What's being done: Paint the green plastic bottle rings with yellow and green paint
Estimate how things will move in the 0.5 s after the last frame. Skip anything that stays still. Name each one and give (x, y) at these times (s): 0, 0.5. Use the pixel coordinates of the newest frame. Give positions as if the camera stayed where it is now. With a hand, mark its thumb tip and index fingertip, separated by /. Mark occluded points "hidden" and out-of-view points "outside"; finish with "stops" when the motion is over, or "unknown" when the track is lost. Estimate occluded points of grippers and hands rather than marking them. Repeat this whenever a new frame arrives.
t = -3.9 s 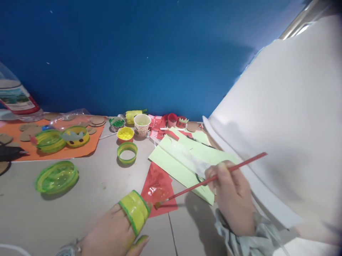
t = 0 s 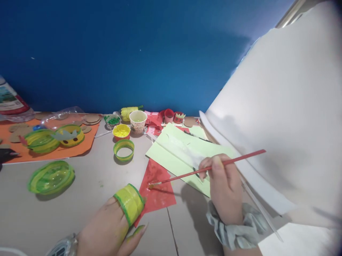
red paintbrush: (207, 169) (203, 177)
right hand: (211, 158)/(204, 168) (211, 164)/(204, 177)

